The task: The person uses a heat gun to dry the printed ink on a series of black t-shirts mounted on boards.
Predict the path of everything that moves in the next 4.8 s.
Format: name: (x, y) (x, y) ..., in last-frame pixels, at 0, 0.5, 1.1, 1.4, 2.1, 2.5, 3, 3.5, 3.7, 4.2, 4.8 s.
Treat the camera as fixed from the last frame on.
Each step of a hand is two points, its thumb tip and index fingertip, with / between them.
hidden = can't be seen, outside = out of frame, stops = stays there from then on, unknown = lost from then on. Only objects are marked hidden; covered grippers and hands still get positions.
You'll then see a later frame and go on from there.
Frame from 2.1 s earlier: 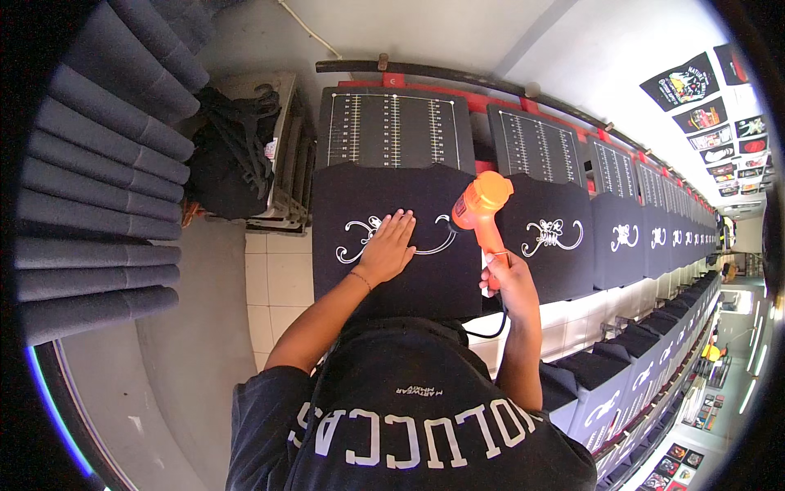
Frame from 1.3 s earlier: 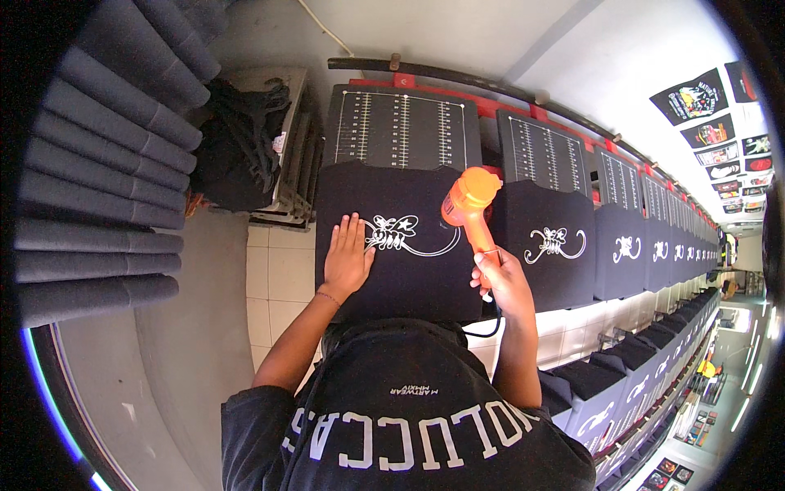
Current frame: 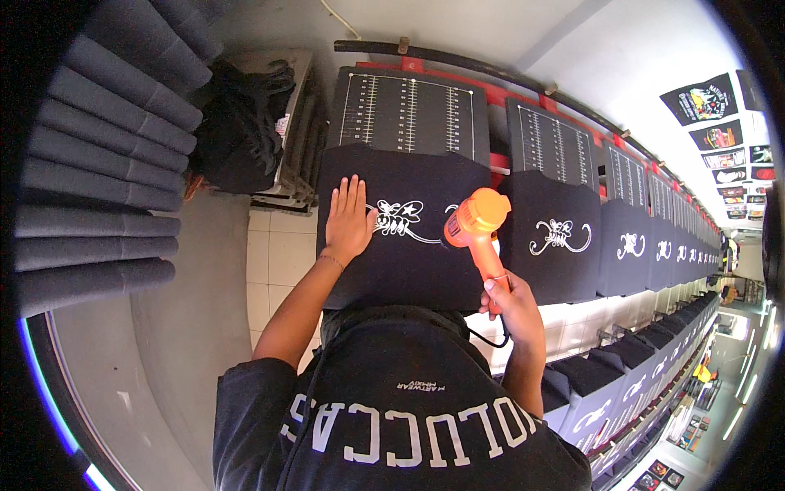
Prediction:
orange heat gun: (480, 228) (490, 216) (447, 190) (434, 187) (438, 200) (272, 307) (244, 476) outside outside outside outside
left hand: (373, 210)/(360, 182) (384, 245)/(372, 215) (371, 263)/(348, 240) (377, 268)/(357, 244) outside/(381, 485) outside outside outside outside outside outside
right hand: (487, 281)/(483, 281) (497, 262)/(494, 263) (464, 241)/(462, 241) (459, 235)/(457, 237) (475, 236)/(471, 238) (340, 327)/(332, 318) (257, 476)/(251, 466) (258, 482)/(257, 490) outside outside outside

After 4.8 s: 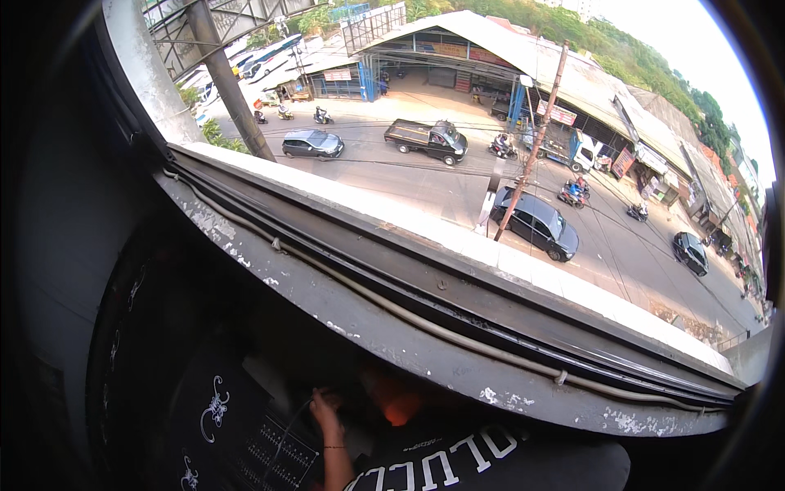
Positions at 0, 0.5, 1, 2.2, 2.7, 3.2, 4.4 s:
orange heat gun: (395, 399) (295, 320) (243, 266) (128, 235) stops
left hand: (312, 388)/(327, 388) (243, 324)/(257, 321) (212, 297)/(225, 297) (142, 348)/(144, 346) (139, 378)/(141, 377) (126, 370)/(137, 373) (127, 368)/(135, 371)
right hand: (395, 396)/(380, 374) (302, 316)/(304, 299) (253, 271)/(260, 262) (128, 238)/(132, 241) stops

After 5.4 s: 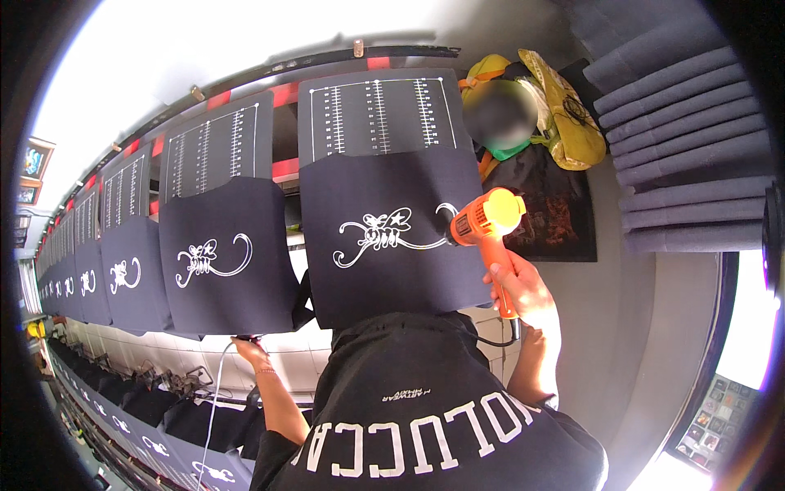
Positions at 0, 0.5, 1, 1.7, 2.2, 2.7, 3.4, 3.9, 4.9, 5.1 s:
orange heat gun: (488, 228) (484, 238) (458, 246) (426, 240) (414, 227) (422, 205) (422, 202) (428, 228) (384, 204) (391, 215)
left hand: (230, 334)/(241, 326) (226, 341)/(228, 338) (190, 337)/(201, 334) (156, 332)/(158, 327) (169, 314)/(176, 321) (171, 312)/(179, 320) (171, 312)/(180, 323) (172, 312)/(180, 322) (161, 373)/(163, 367) (154, 340)/(162, 337)
right hand: (493, 266)/(488, 261) (485, 275)/(479, 269) (459, 284)/(455, 279) (428, 279)/(428, 273) (416, 266)/(416, 262) (422, 243)/(420, 238) (420, 241)/(420, 239) (429, 266)/(428, 263) (390, 245)/(390, 243) (397, 253)/(397, 250)

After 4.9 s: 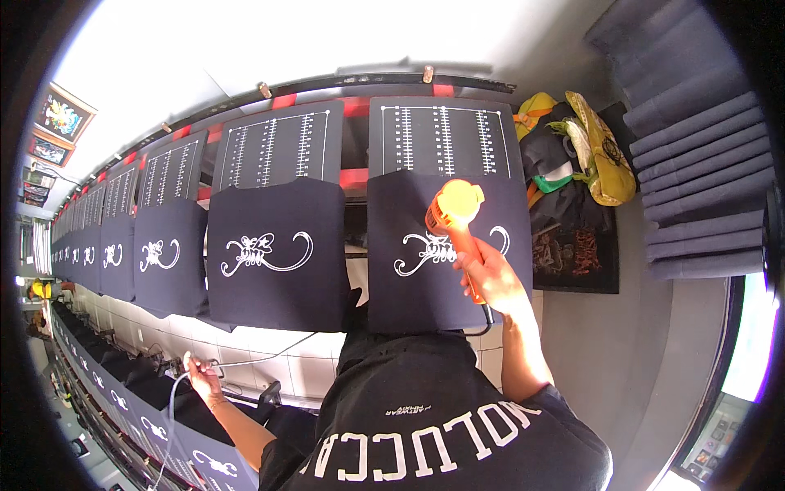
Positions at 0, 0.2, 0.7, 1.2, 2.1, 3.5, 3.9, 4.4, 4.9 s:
orange heat gun: (456, 220) (463, 230) (478, 250) (485, 247) (449, 250) (446, 247) (465, 255) (452, 256) (426, 273)
left hand: (186, 358)/(189, 353) (184, 325)/(193, 323) (213, 292)/(217, 296) stops
right hand: (461, 256)/(457, 255) (467, 264)/(463, 262) (478, 281)/(473, 281) (481, 279)/(477, 277) (451, 288)/(450, 282) (451, 282)/(448, 277) (467, 291)/(464, 284) (452, 293)/(450, 287) (429, 311)/(429, 304)

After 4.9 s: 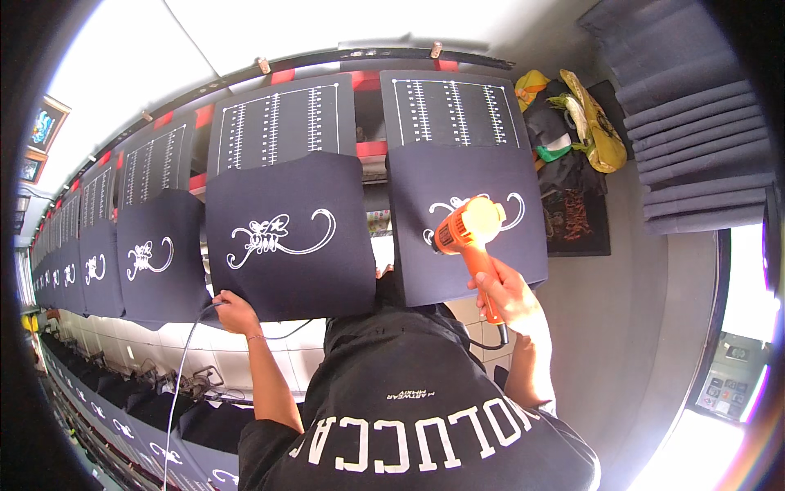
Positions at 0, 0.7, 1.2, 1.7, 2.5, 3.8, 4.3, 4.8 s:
orange heat gun: (470, 237) (459, 224) (450, 236) (322, 199) (313, 201) (329, 232) (308, 246) (287, 245)
left hand: (222, 290)/(225, 297) (223, 289)/(226, 294) (200, 319)/(213, 326) (156, 325)/(169, 329) (146, 313)/(160, 307) (144, 312)/(161, 312) (168, 330)/(171, 328) (147, 352)/(154, 348)
right hand: (480, 273)/(472, 267) (465, 262)/(459, 257) (459, 277)/(451, 265) (321, 234)/(326, 236) (308, 238)/(318, 239) (326, 271)/(334, 273) (314, 283)/(320, 282) (292, 286)/(300, 284)

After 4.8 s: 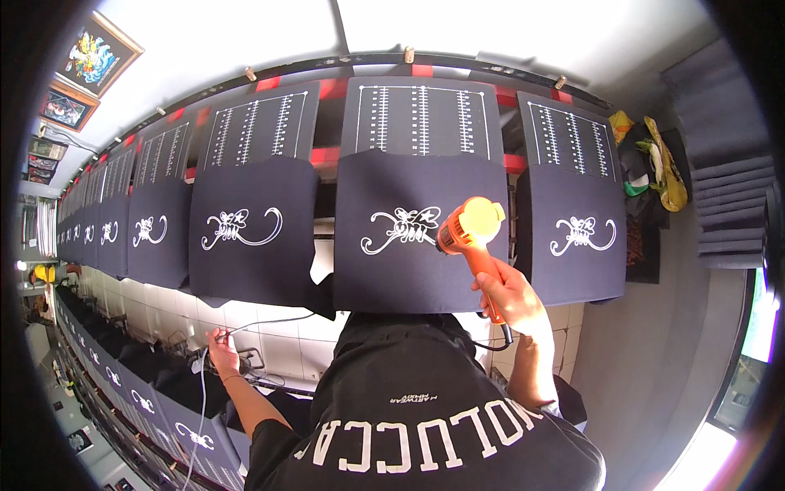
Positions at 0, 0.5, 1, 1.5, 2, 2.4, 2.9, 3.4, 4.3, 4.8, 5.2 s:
orange heat gun: (472, 237) (443, 226) (435, 210) (449, 200) (451, 200) (450, 209) (436, 207) (418, 199) (444, 232) (428, 219) (428, 232)
left hand: (207, 332)/(216, 328) (190, 299)/(191, 298) (204, 265)/(198, 269) (205, 268)/(199, 270) (205, 268)/(201, 271) (205, 269)/(202, 271) (206, 270)/(202, 271) (206, 270)/(203, 271) (189, 270)/(192, 273) stops
right hand: (481, 276)/(475, 276) (452, 264)/(450, 269) (439, 245)/(438, 247) (453, 231)/(450, 236) (452, 234)/(451, 238) (454, 246)/(451, 249) (439, 245)/(435, 242) (420, 236)/(420, 235) (438, 268)/(440, 268) (429, 254)/(427, 256) (422, 268)/(425, 268)

